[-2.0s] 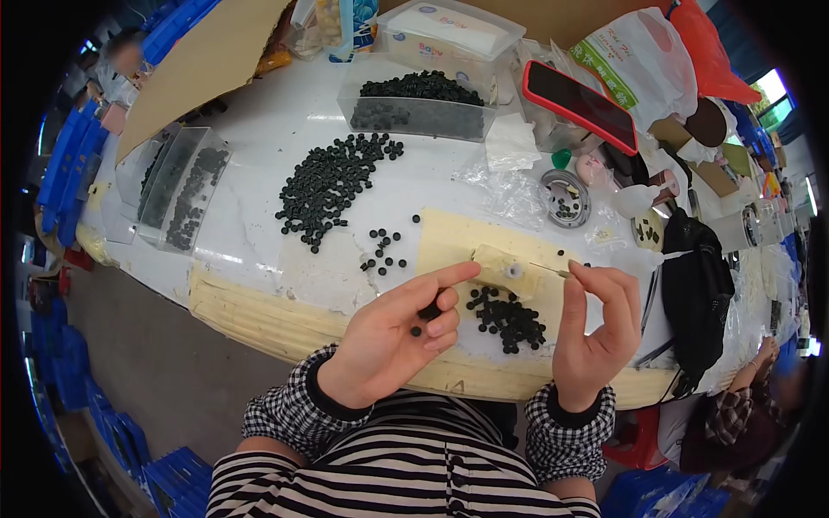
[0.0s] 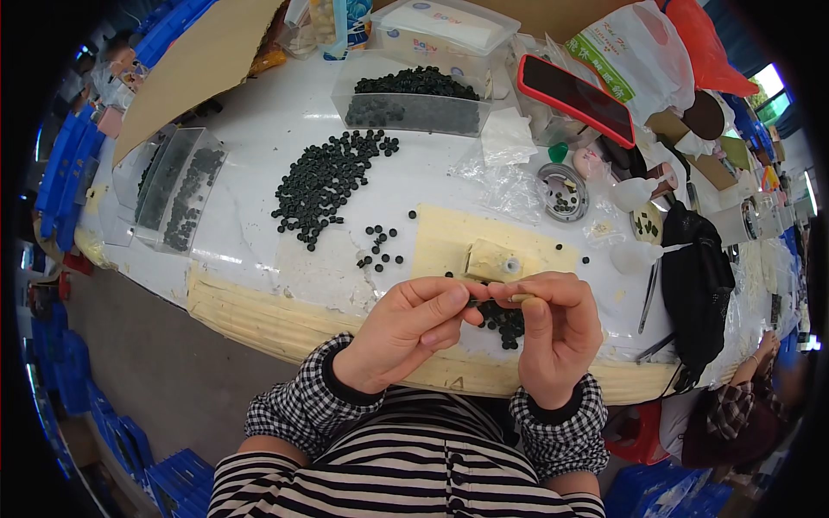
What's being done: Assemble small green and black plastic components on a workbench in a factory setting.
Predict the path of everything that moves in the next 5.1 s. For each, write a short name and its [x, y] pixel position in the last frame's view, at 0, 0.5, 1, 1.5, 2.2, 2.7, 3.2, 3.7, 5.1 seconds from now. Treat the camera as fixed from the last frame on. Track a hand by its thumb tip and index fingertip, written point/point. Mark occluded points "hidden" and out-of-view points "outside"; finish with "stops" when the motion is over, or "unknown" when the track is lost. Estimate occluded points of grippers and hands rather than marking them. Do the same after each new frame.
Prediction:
needle applicator with tan handle: [514, 298] [543, 274] [523, 261] stops
right hand: [522, 300]/[521, 287] [552, 277]/[556, 270] [533, 272]/[540, 251] [475, 326]/[473, 294] [474, 327]/[470, 298] [473, 330]/[470, 298] [475, 329]/[472, 297] [482, 327]/[476, 296] [474, 330]/[470, 301]

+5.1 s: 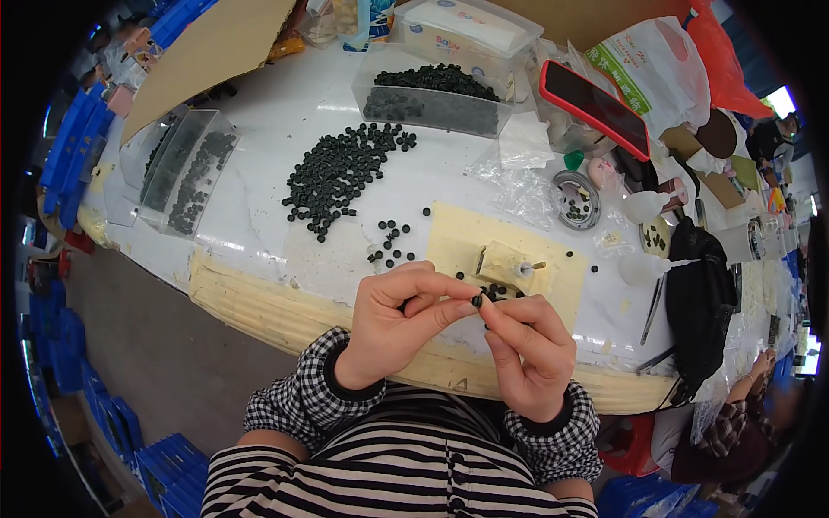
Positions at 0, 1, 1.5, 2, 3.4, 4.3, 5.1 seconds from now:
needle applicator with tan handle: [538, 265] [538, 265] [538, 265] [538, 265] [538, 265] [573, 277] [524, 309]
handful of small black plastic parts: hidden [400, 308] hidden hidden [376, 278] [423, 309] [448, 327]
right hand: [483, 332]/[482, 302] [484, 330]/[482, 302] [485, 332]/[480, 302] [486, 333]/[478, 301] [521, 312]/[526, 285] [571, 282]/[581, 269] [533, 308]/[533, 296]

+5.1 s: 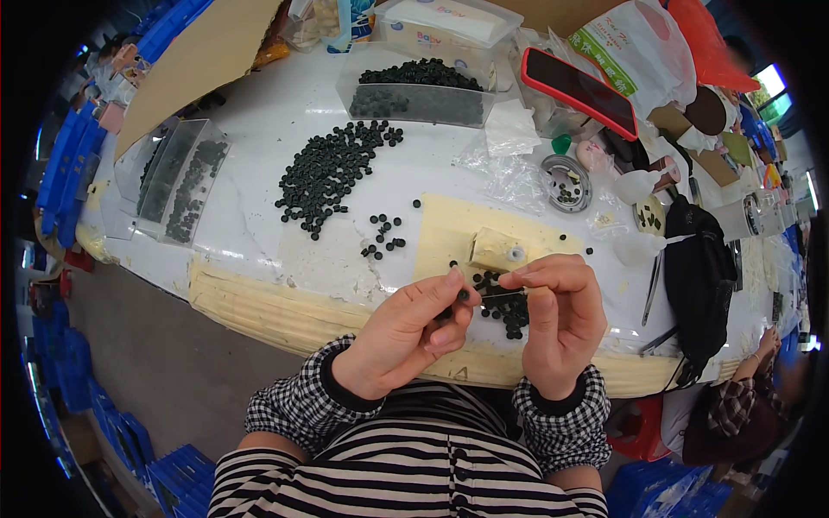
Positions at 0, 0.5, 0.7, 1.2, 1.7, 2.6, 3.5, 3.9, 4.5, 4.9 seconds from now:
needle applicator with tan handle: [517, 291] [505, 291] [505, 291] [538, 264] [526, 247] stops
small black plastic cap: [462, 295] [467, 301] [468, 300] [461, 298] [454, 291] [482, 277] stops
handful of small black plastic parts: [443, 315] [448, 318] [447, 318] hidden hidden [412, 295] [404, 302] [403, 301] hidden hidden
left hand: [447, 270]/[473, 298] [453, 270]/[471, 308] [453, 269]/[471, 307] [450, 268]/[467, 305] [442, 265]/[459, 300] [468, 290]/[473, 268] stops
right hand: [526, 290]/[526, 278] [516, 292]/[514, 281] [514, 292]/[512, 279] [548, 264]/[555, 259] [521, 279]/[536, 250] [483, 298]/[492, 267] [485, 306]/[483, 277] stops

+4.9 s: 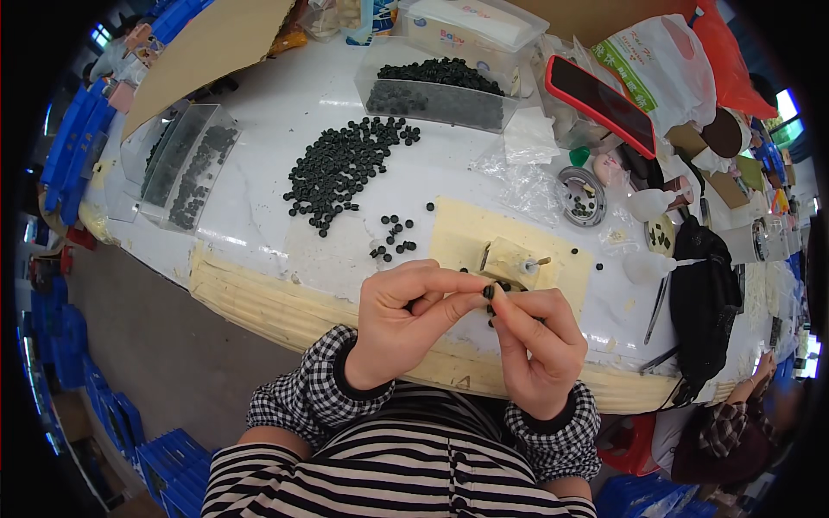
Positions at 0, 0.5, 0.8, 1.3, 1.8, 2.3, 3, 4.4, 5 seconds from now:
needle applicator with tan handle: [544, 260] [544, 260] [544, 260] [544, 260] [544, 260] [571, 272] [536, 310] [513, 305] [538, 292]
small black plastic cap: [488, 291] [488, 296] [486, 297] [430, 251] [446, 203] stops
handful of small black plastic parts: hidden hidden hidden hidden [390, 271] [435, 305] hidden hidden hidden
left hand: [474, 302]/[481, 280] [474, 304]/[482, 282] [474, 307]/[482, 284] [420, 260]/[425, 243] [389, 236]/[407, 230] [442, 264]/[476, 265] [451, 286]/[479, 286] [459, 277]/[479, 320] [459, 278]/[475, 321]
right hand: [496, 319]/[493, 292] [497, 320]/[492, 297] [497, 323]/[490, 299] [521, 306]/[528, 276] [557, 280]/[566, 253] [569, 278]/[582, 268] [542, 306]/[547, 297] [518, 307]/[519, 300] [555, 292]/[555, 288]

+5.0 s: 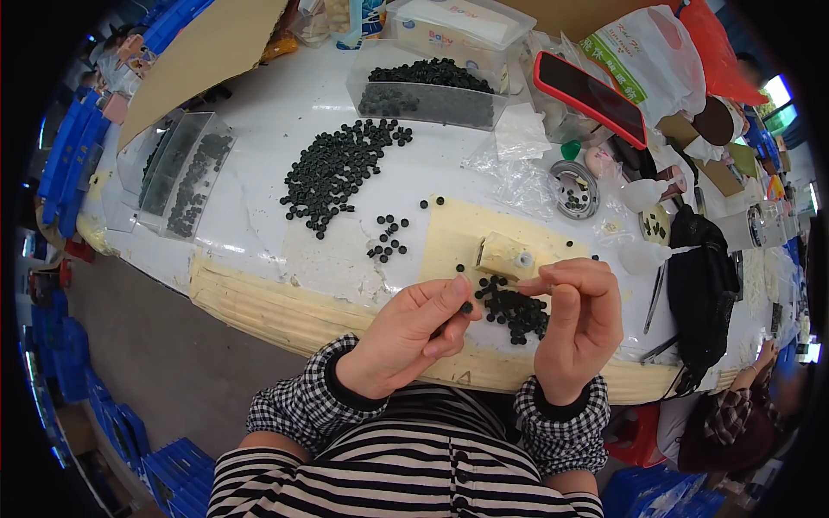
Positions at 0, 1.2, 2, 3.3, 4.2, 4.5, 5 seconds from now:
needle applicator with tan handle: [534, 284] [537, 265] stops
small black plastic cap: [466, 307] [493, 293] [482, 283] [482, 288] [479, 293] [482, 295] [483, 300]
left hand: [456, 274]/[473, 316] [475, 300]/[485, 278] [467, 293]/[472, 267] [469, 297]/[474, 275] [466, 302]/[471, 281] [469, 307]/[468, 287] [472, 310]/[464, 295]
right hand: [551, 283]/[550, 279] [495, 301]/[505, 283] [486, 314]/[488, 285] [486, 317]/[487, 289] [483, 320]/[482, 294] [488, 316]/[491, 291] [492, 316]/[492, 287]

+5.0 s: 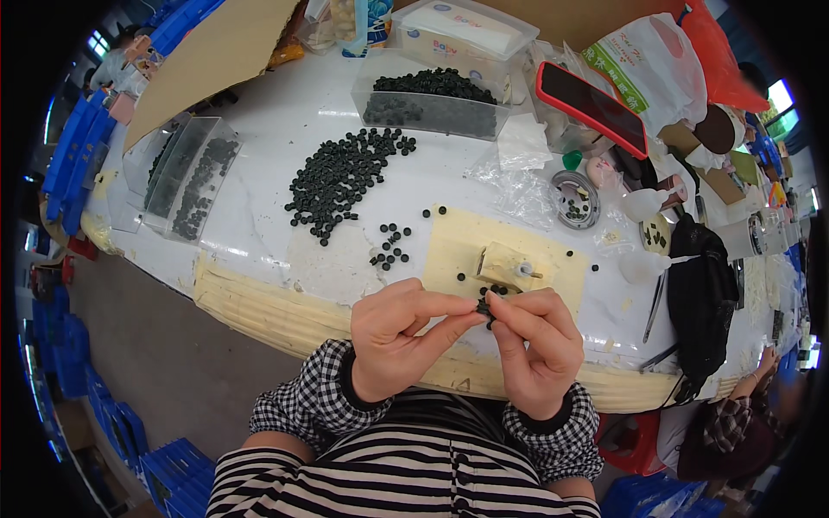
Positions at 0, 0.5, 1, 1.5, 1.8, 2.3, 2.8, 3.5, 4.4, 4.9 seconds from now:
left hand: [472, 318]/[464, 304] [474, 320]/[468, 300] [468, 310]/[470, 287] [381, 256]/[384, 240] [366, 344]/[368, 335] [314, 472]/[331, 464] [324, 458]/[320, 437] [302, 461]/[302, 446] [314, 458]/[307, 447] [314, 457]/[316, 457]

